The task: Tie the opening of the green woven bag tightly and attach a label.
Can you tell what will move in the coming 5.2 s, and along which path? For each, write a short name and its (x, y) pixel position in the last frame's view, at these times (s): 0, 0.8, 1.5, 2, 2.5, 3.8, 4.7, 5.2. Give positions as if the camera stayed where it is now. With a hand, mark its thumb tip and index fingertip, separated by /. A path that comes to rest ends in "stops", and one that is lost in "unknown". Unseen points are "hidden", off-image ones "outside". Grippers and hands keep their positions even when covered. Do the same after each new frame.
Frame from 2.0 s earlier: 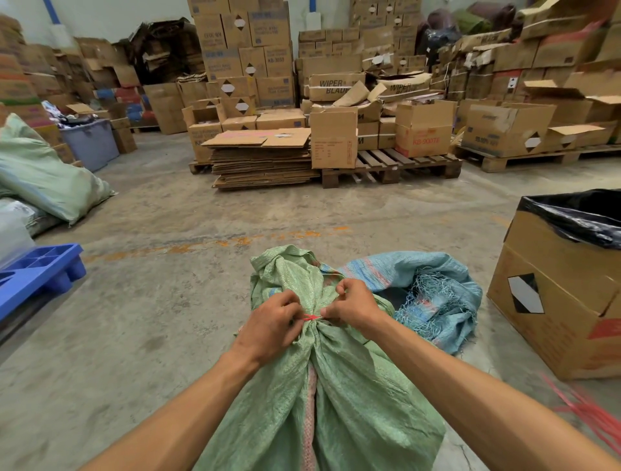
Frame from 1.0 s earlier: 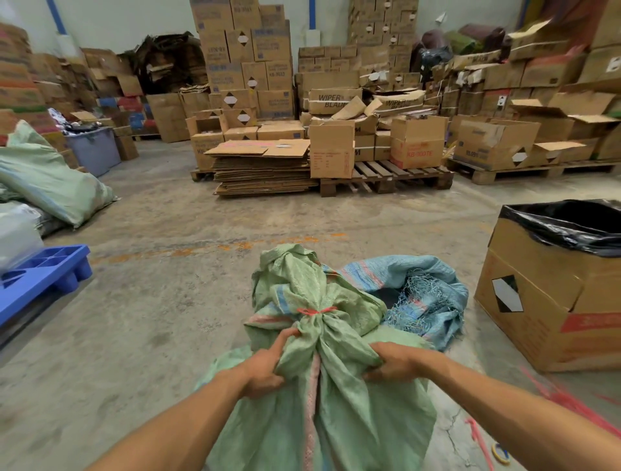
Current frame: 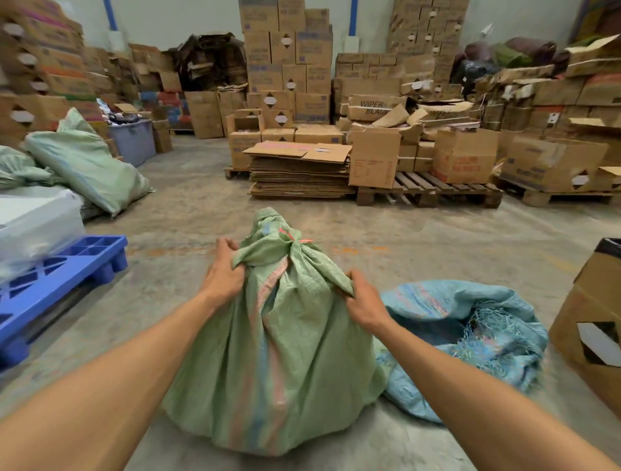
green woven bag: (275, 340) (269, 378) (358, 337) stops
blue woven bag: (461, 340) (461, 340) (461, 340) (501, 330) (529, 347) (509, 351) (502, 345) (503, 345)
white paper label: hidden hidden hidden hidden (512, 384) (512, 384) (478, 386) (472, 383)
left hand: (240, 263)/(239, 250) (279, 340)/(257, 313) (418, 393)/(420, 353) (478, 329)/(465, 333) (534, 311)/(492, 298) (450, 328)/(450, 333) (443, 322)/(439, 325) (454, 325)/(442, 328)
right hand: (341, 291)/(343, 283) (327, 344)/(338, 307) (464, 409)/(447, 363) (540, 333)/(528, 336) (527, 319)/(512, 298) (465, 360)/(469, 339) (484, 368)/(482, 373) (487, 361)/(486, 349)

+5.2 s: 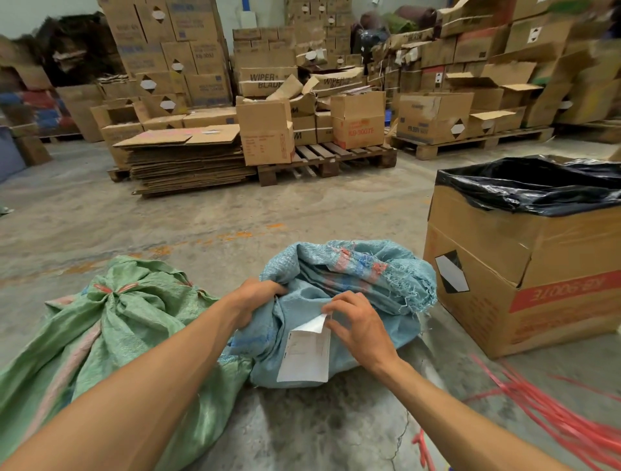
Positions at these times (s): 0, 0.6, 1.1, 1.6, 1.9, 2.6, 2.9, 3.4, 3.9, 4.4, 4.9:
blue woven bag: (332, 301) (341, 306) (340, 310) (347, 309) (348, 308) (348, 312) (347, 309) (348, 312) (349, 309) (349, 305) (336, 293)
white paper label: (305, 353) (305, 356) (309, 360) (306, 361) (307, 364) (309, 360) (308, 348) (312, 347) (311, 343) (318, 333) (333, 324)
left hand: (289, 292)/(283, 297) (301, 298)/(324, 296) (319, 319)/(316, 324) (313, 310)/(306, 313) (315, 308)/(308, 312) (325, 310)/(308, 308) (322, 298)/(297, 297) (326, 295)/(300, 298) (325, 297)/(297, 297) (318, 298)/(291, 300) (309, 301)/(290, 303)
right hand: (324, 322)/(322, 310) (322, 321)/(321, 314) (317, 324)/(318, 320) (319, 326)/(324, 332) (323, 329)/(326, 338) (332, 331)/(336, 334) (335, 334)/(336, 336) (314, 336)/(310, 308) (325, 330)/(318, 324) (342, 324)/(332, 320) (356, 319)/(348, 312)

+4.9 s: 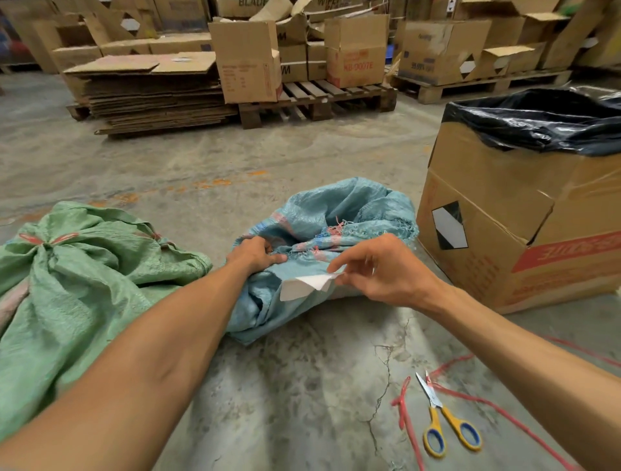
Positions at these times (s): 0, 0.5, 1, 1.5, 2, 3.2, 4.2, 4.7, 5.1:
blue woven bag: (320, 248) (303, 246) (310, 260) (333, 269) stops
white paper label: (309, 285) (343, 282) (340, 306) (255, 302) (66, 400) (62, 370) (47, 369) (58, 375) (69, 373)
left hand: (288, 256)/(267, 258) (277, 273)/(266, 274) (294, 290)/(288, 276) (204, 248)/(206, 249) outside/(37, 310) outside (33, 321)/(5, 300) (41, 390)/(54, 325) (32, 432)/(53, 323)
right hand: (337, 279)/(328, 271) (363, 253)/(357, 240) (346, 258)/(345, 255) (256, 241)/(260, 238) (5, 344)/(14, 338) (32, 340)/(34, 309) (21, 430)/(58, 313) (21, 432)/(68, 322) (54, 421)/(79, 323)

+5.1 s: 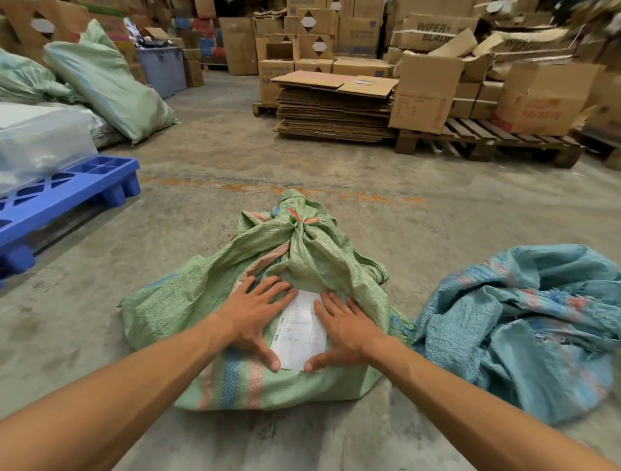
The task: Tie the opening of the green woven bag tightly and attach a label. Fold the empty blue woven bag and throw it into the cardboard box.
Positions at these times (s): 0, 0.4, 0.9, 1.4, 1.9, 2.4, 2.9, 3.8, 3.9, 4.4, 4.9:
blue woven bag: (524, 328) (524, 328) (524, 328) (524, 328) (524, 328) (502, 336) (484, 349) (555, 308) (561, 308) (562, 284) (569, 311)
white paper label: (299, 330) (299, 334) (298, 338) (307, 320) stops
left hand: (281, 367)/(297, 285) (282, 374)/(292, 287) (280, 359)/(293, 298) (298, 323)/(297, 305) (490, 348)/(453, 308) (504, 345)/(462, 315) (484, 326)/(466, 294) (454, 194)/(433, 176) (509, 213)/(488, 216) (415, 158)/(415, 150) (516, 226)/(506, 237)
right hand: (302, 366)/(314, 293) (306, 368)/(320, 298) (317, 368)/(302, 322) (349, 331)/(335, 306) (520, 346)/(533, 305) outside outside outside outside outside outside

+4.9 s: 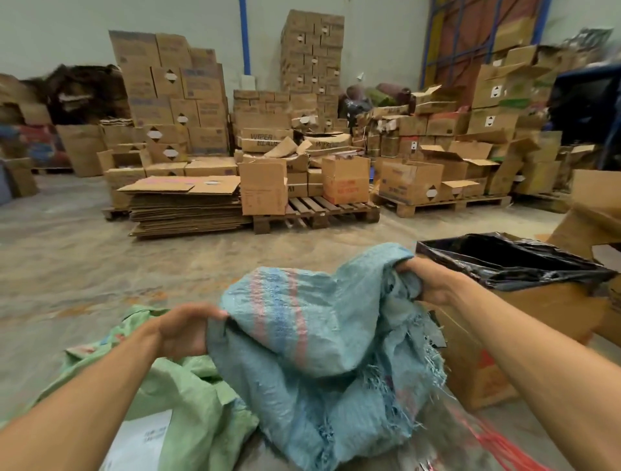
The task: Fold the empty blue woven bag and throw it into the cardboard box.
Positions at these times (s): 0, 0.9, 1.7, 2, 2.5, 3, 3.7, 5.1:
blue woven bag: (330, 350) (315, 334) (310, 356) (288, 341) (316, 338) (316, 320) (322, 333) (330, 283)
left hand: (231, 325)/(253, 323) (222, 316)/(227, 299) (199, 341)/(219, 314) (104, 303)/(107, 303) (211, 342)/(220, 310) (176, 297)/(170, 301) (205, 346)/(213, 331) (165, 212)/(166, 213)
right hand: (389, 272)/(382, 274) (395, 278)/(394, 270) (411, 270)/(401, 271) (394, 309)/(386, 300) (417, 260)/(411, 261) (392, 291)/(390, 262) (402, 266)/(401, 270) (441, 175)/(438, 177)

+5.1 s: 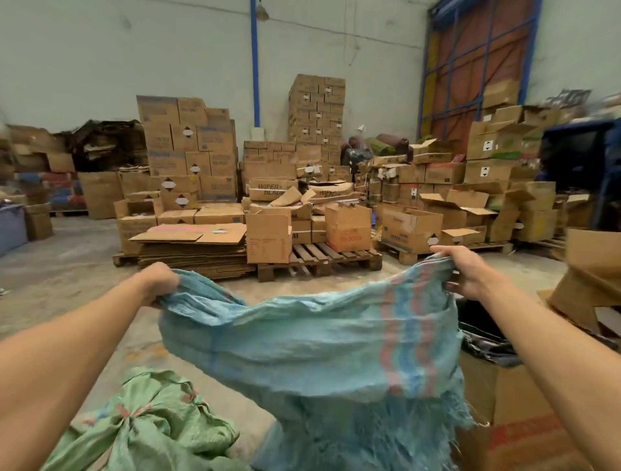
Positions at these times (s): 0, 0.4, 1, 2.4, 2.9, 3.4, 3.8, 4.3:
blue woven bag: (330, 359) (332, 337) (320, 322) (328, 327) (326, 345) (342, 335) (348, 347) (331, 390)
left hand: (176, 286)/(176, 285) (143, 251)/(145, 236) (137, 180)/(140, 217) (305, 230)/(308, 229) (292, 218)/(299, 239) (320, 362)/(298, 324) (289, 322)/(303, 328) (275, 307)/(286, 311)
right hand: (432, 254)/(429, 255) (466, 246)/(455, 243) (429, 274)/(415, 267) (353, 242)/(330, 213) (341, 248)/(342, 242) (319, 213)/(315, 220) (347, 244)/(365, 229) (352, 316)/(358, 330)

